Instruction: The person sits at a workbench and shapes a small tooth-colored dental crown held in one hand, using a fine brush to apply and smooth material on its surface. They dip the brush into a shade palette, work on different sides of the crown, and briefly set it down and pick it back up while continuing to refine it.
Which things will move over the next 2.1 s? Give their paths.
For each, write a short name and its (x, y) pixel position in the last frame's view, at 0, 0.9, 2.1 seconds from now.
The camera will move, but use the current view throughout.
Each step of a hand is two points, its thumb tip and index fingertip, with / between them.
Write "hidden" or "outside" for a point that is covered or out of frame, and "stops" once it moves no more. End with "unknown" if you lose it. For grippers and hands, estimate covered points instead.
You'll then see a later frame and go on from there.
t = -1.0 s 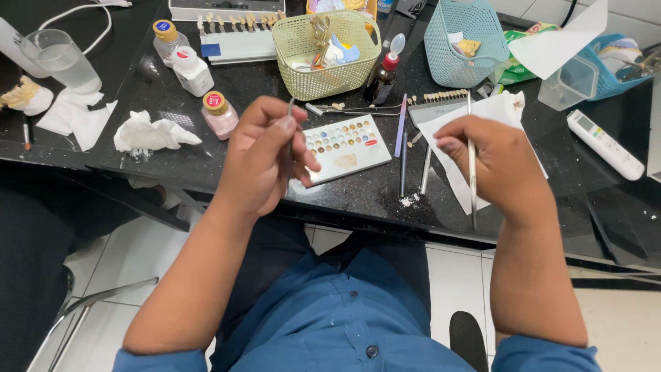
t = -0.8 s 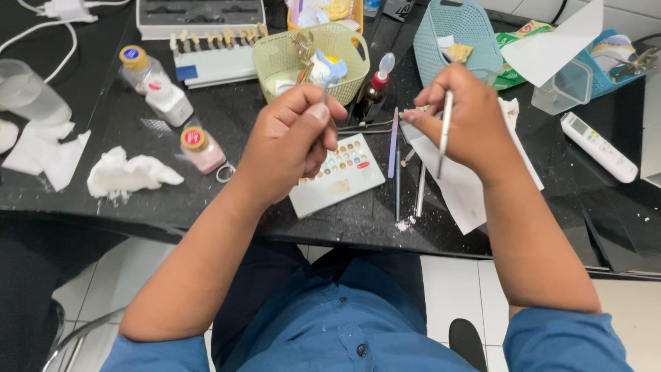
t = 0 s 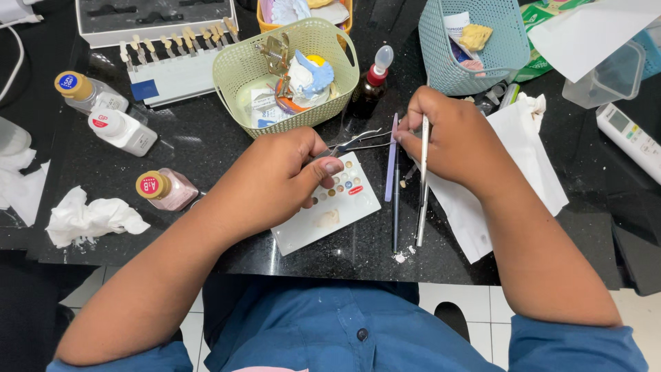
white-handled fine brush: (423, 170) (400, 164) (545, 235)
flat metal dental tool: (328, 154) (306, 149) (270, 177)
metal tweezers: (367, 142) (352, 148) (409, 255)
left hand: (338, 164)/(323, 169) (309, 160)/(306, 153) (402, 265)/(414, 255)
right hand: (399, 137)/(417, 125) (383, 168)/(392, 149) (461, 247)/(526, 242)

